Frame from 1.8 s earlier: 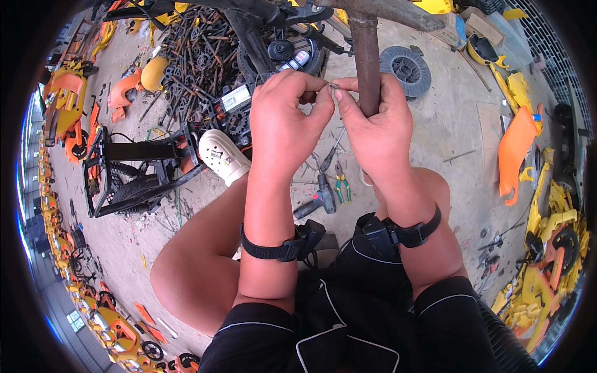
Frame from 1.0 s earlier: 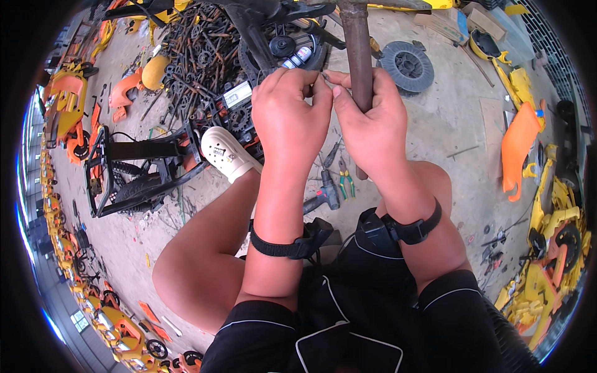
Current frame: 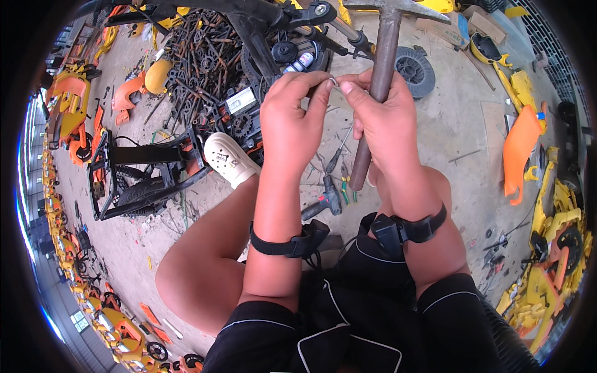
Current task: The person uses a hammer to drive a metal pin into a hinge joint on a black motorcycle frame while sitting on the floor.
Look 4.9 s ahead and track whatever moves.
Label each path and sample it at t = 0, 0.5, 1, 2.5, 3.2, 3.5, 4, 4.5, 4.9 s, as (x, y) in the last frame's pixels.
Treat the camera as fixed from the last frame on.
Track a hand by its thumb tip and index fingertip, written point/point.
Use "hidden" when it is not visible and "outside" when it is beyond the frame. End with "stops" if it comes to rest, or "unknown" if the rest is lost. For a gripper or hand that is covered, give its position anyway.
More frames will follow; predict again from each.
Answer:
small metal pin: (335, 83) (336, 83) (345, 82) (312, 70) (312, 71) (310, 69) (309, 69) (302, 71) (293, 72)
left hand: (329, 87)/(327, 81) (332, 87)/(330, 77) (338, 93)/(334, 79) (318, 77)/(308, 67) (317, 78)/(308, 69) (314, 77)/(305, 68) (311, 76)/(303, 69) (300, 77)/(299, 73) (293, 76)/(299, 61)
right hand: (346, 85)/(360, 82) (344, 83)/(362, 73) (356, 76)/(370, 69) (352, 83)/(364, 75) unknown

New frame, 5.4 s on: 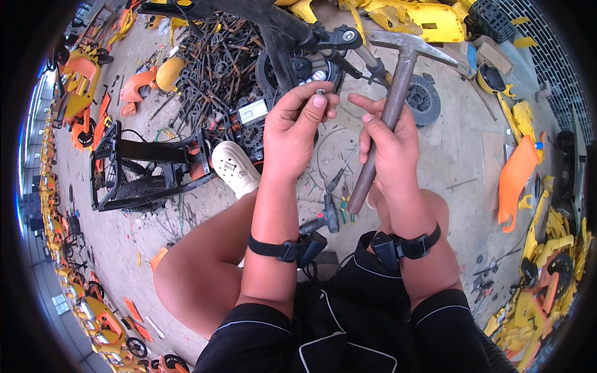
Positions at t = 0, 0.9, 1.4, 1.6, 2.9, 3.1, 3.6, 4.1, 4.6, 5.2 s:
hammer with brown handle: (397, 101) (385, 90) (379, 95) (366, 100) (339, 125) (337, 121) (340, 130) (337, 109) (345, 123) (357, 128)
left hand: (321, 97)/(329, 84) (278, 94)/(282, 92) (296, 105)/(299, 94) (298, 105)/(302, 94) (262, 102)/(263, 96) (276, 109)/(278, 105) (294, 135)/(295, 131) (315, 131)/(311, 122) (310, 130)/(303, 120) (307, 131)/(301, 122)

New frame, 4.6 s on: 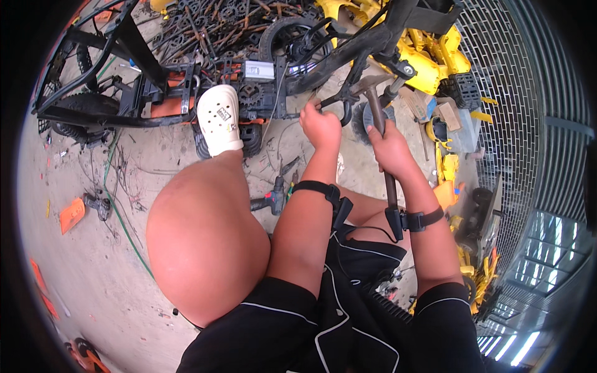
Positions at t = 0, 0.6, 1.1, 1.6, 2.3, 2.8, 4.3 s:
hammer with brown handle: (380, 126) (385, 133) (389, 125) (379, 127) (393, 124) (382, 126) (386, 122)
left hand: (324, 114)/(320, 103) (321, 114)/(317, 103) (322, 111)/(320, 102) (316, 110)/(313, 102) (350, 126)/(334, 109) (346, 126)/(338, 118) (341, 127)/(338, 121)
right hand: (370, 127)/(377, 134) (381, 124)/(389, 130) (379, 126)/(384, 131) (370, 131)/(378, 136) (384, 113)/(385, 125) (368, 109)/(376, 126) (372, 105)/(380, 123)

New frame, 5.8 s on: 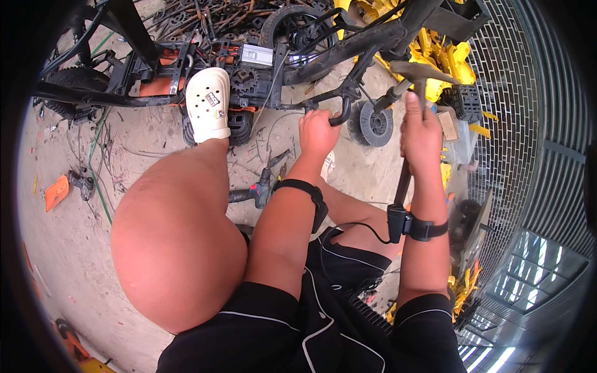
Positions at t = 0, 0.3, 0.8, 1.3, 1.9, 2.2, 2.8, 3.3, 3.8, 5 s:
hammer with brown handle: (416, 117) (385, 131) (413, 118) (393, 134) (371, 131) (374, 126) (387, 131) (388, 135) (393, 133) (387, 123)
left hand: (338, 122)/(329, 123) (340, 124)/(331, 122) (338, 123)/(330, 125) (333, 128)/(326, 117) (352, 76)/(339, 71) (355, 82)/(341, 72) (346, 73)/(334, 69) (347, 78)/(332, 70) (404, 64)/(392, 52) outside
right hand: (406, 96)/(403, 120) (370, 110)/(376, 130) (396, 98)/(395, 121) (393, 112)/(385, 132) (382, 105)/(379, 112) (384, 99)/(381, 106) (397, 102)/(394, 109) (398, 106)/(396, 113) (401, 105)/(390, 116) (390, 102)/(381, 111)

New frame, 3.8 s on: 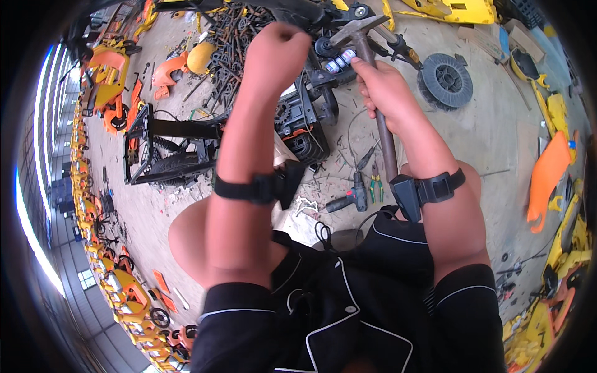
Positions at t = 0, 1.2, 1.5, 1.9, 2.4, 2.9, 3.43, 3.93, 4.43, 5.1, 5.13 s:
hammer with brown handle: (376, 91) (364, 87) (359, 90) (364, 96) (356, 99) (352, 98) (375, 79) (403, 93) (402, 67) (380, 71) (378, 69)
left hand: (299, 36)/(293, 34) (264, 362)/(266, 353) (270, 369)/(277, 356) (281, 349)/(284, 349) (137, 355)/(130, 341) (161, 271)/(158, 270) (226, 86)/(231, 80) (316, 83)/(317, 79) (341, 63)/(330, 59) (313, 56)/(341, 71) (312, 55)/(338, 70)
right hand: (355, 61)/(360, 78) (341, 67)/(350, 79) (338, 70)/(344, 79) (342, 72)/(347, 78) (335, 78)/(343, 82) (334, 75)/(339, 82) (354, 70)/(362, 70) (384, 89)/(389, 79) (391, 63)/(396, 58) (359, 64)/(369, 56) (359, 64)/(368, 55)

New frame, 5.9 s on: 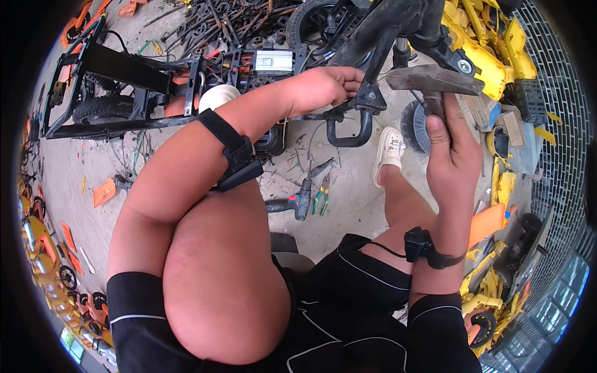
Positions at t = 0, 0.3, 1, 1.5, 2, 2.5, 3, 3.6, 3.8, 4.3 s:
hammer with brown handle: (438, 121) (416, 122) (427, 122) (410, 124) (412, 125) (439, 123) (412, 122) (415, 122) (414, 122) (410, 125)
right hand: (426, 118)/(436, 89) (405, 122)/(412, 91) (420, 117)/(434, 88) (403, 125)/(413, 95) (402, 124)/(414, 96) (427, 118)/(446, 92) (402, 122)/(412, 93) (405, 122)/(418, 98) (406, 122)/(417, 94) (399, 126)/(414, 96)

